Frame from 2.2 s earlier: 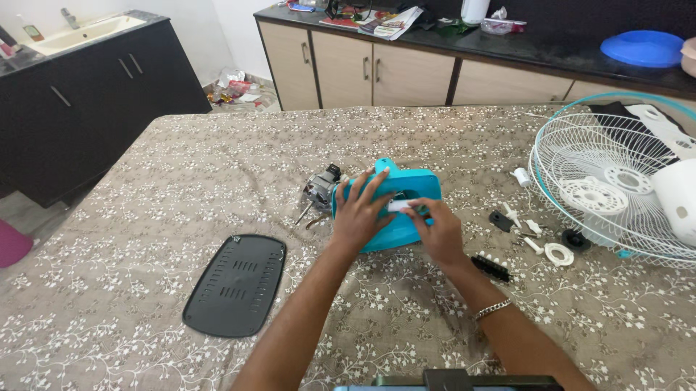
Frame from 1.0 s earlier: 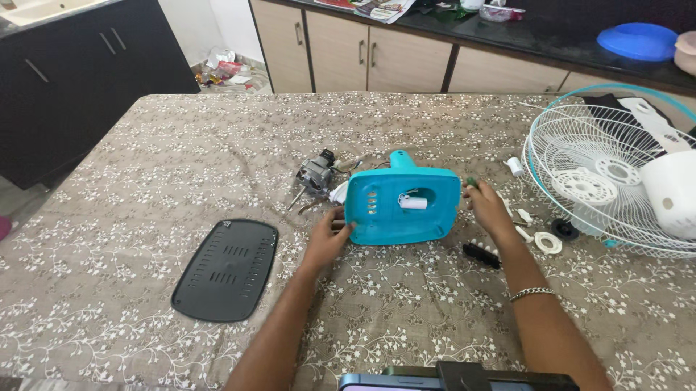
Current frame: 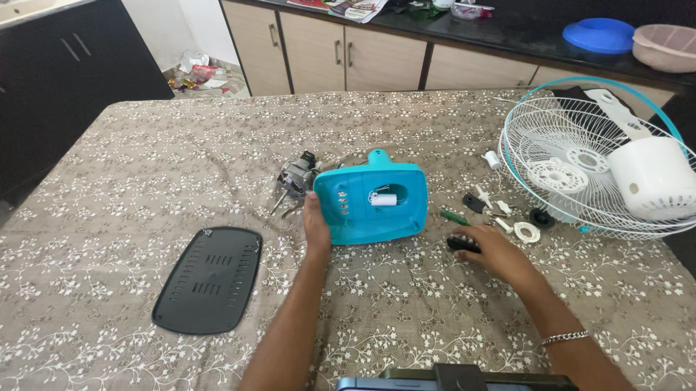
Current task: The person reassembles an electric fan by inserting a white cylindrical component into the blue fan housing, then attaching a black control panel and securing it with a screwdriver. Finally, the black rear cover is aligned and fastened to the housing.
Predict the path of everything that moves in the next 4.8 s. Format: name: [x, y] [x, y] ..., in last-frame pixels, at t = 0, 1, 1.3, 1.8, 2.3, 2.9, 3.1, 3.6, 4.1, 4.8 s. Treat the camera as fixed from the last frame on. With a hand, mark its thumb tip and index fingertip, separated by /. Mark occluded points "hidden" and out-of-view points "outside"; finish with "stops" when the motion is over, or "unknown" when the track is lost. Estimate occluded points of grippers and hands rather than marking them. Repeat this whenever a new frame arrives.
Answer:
black push-button switch panel: [462, 244] [392, 229] [394, 228] [384, 218] [385, 218] [380, 231] [389, 235] [386, 232] [370, 213] [352, 207]
left hand: [310, 195]/[318, 189] [352, 212]/[344, 207] [378, 227]/[374, 219] [362, 217]/[365, 212] [364, 222]/[369, 215] [371, 228]/[369, 215] [381, 234]/[378, 220] [339, 205]/[322, 194] [345, 212]/[335, 206] [347, 219]/[339, 200]
right hand: [453, 257]/[454, 233] [386, 241]/[392, 226] [389, 239]/[393, 222] [409, 221]/[404, 215] [410, 219]/[405, 214] [386, 248]/[389, 222] [382, 248]/[386, 227] [389, 241]/[396, 216] [372, 228]/[376, 202] [352, 218]/[360, 194]

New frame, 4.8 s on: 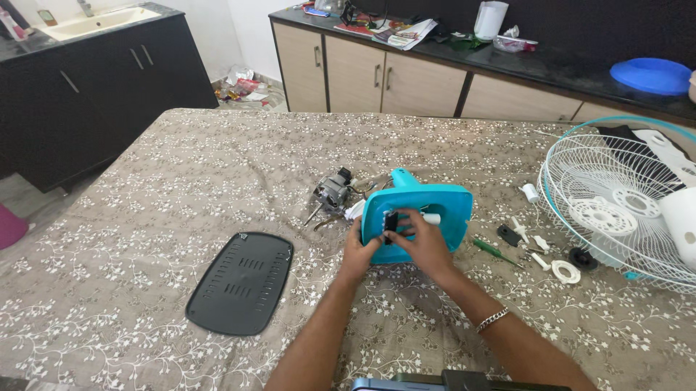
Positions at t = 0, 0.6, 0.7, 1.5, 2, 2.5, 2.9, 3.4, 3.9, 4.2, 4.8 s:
left hand: [382, 235]/[375, 216] [387, 243]/[374, 215] [376, 239]/[368, 212] [288, 255]/[285, 245] [288, 255]/[285, 250] [307, 246]/[306, 243] [376, 262]/[381, 242] [282, 268]/[285, 250] [285, 261]/[286, 254] [285, 259]/[286, 250] [396, 265]/[397, 255]
right hand: [388, 234]/[398, 211] [389, 237]/[405, 220] [391, 241]/[404, 227] [394, 255]/[401, 253] [392, 257]/[400, 256] [395, 246]/[393, 255] [390, 254]/[384, 265] [396, 250]/[403, 262] [414, 264]/[418, 258] [414, 263]/[421, 257] [400, 254]/[389, 250]

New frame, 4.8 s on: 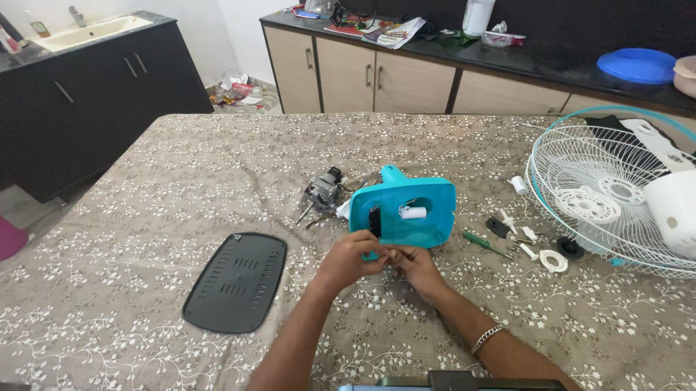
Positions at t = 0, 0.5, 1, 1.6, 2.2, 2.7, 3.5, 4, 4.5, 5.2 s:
left hand: [386, 262]/[386, 252] [387, 251]/[392, 241] [382, 229]/[353, 207] [379, 224]/[368, 214] [375, 229]/[370, 217] [373, 229]/[367, 217] [374, 229]/[369, 220] [370, 217]/[353, 197] [375, 217]/[368, 207] [376, 218]/[369, 207]
right hand: [391, 251]/[380, 248] [404, 242]/[392, 243] [401, 236]/[393, 249] [376, 249]/[388, 245] [379, 242]/[389, 240] [384, 239]/[399, 245] [385, 241]/[401, 247] [382, 244]/[383, 240] stops

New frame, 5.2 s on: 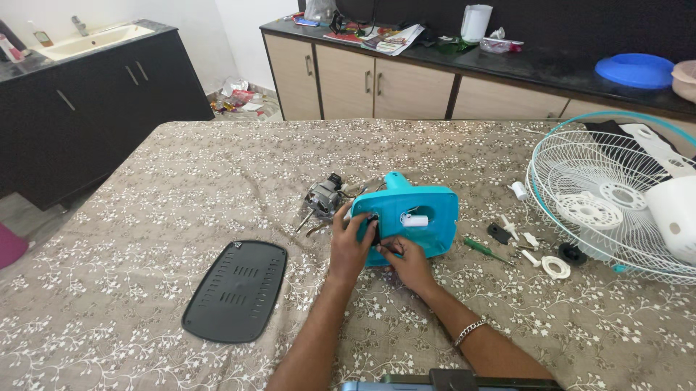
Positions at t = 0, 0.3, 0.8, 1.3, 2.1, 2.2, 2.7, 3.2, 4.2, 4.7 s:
right hand: [382, 249]/[380, 245] [381, 249]/[380, 245] [382, 250]/[382, 248] [400, 237]/[392, 230] [388, 223]/[383, 218] [387, 223]/[383, 217] [379, 219]/[378, 216] stops

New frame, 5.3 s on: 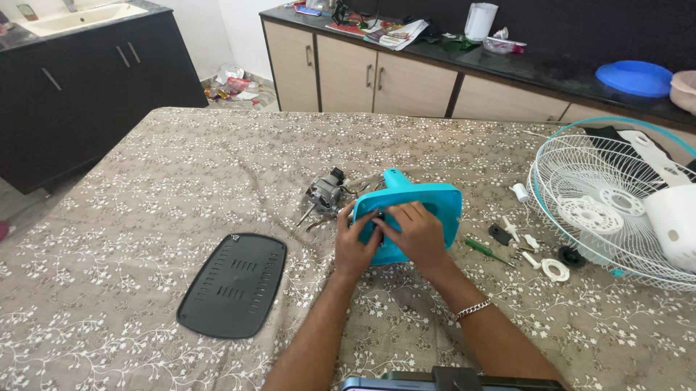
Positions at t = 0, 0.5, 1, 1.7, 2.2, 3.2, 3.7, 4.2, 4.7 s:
green-handled screwdriver: [486, 251] [486, 251] [478, 244] [442, 214] [393, 234] [398, 236] [394, 236] [383, 222] [380, 221]
right hand: [378, 219]/[389, 211] [385, 223]/[398, 220] [482, 248]/[488, 234] [441, 219]/[446, 208] [385, 233]/[387, 220] [390, 235]/[399, 229] [382, 235]/[398, 229] [389, 246]/[376, 239] [383, 252]/[375, 242]

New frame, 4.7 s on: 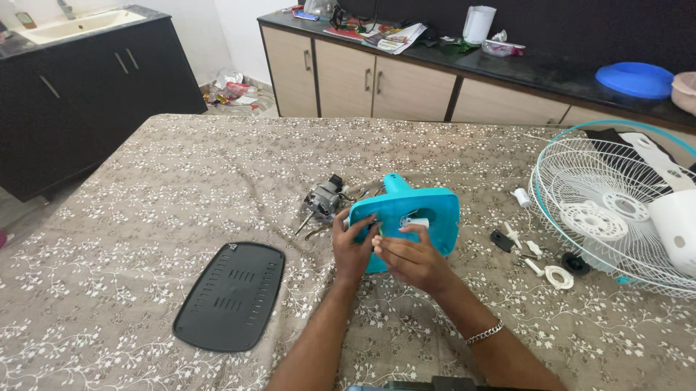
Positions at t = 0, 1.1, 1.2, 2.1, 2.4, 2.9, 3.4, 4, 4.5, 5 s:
green-handled screwdriver: [380, 231] [381, 230] [380, 232] [381, 231] [380, 233] [380, 232] [386, 244] [446, 250] [441, 271] [435, 254]
left hand: [378, 227]/[373, 217] [378, 227]/[372, 215] [377, 227]/[370, 214] [377, 227]/[372, 216] [380, 227]/[374, 217] [377, 227]/[372, 216] [385, 236]/[379, 216] [386, 237]/[374, 214] [387, 245]/[370, 219] [391, 252]/[370, 219]
right hand: [383, 263]/[375, 253] [385, 257]/[380, 249] [385, 259]/[378, 251] [384, 260]/[373, 255] [378, 261]/[367, 256] [383, 259]/[372, 253] [385, 246]/[382, 241] [429, 262]/[434, 255] [432, 279]/[431, 271] [423, 258]/[425, 252]

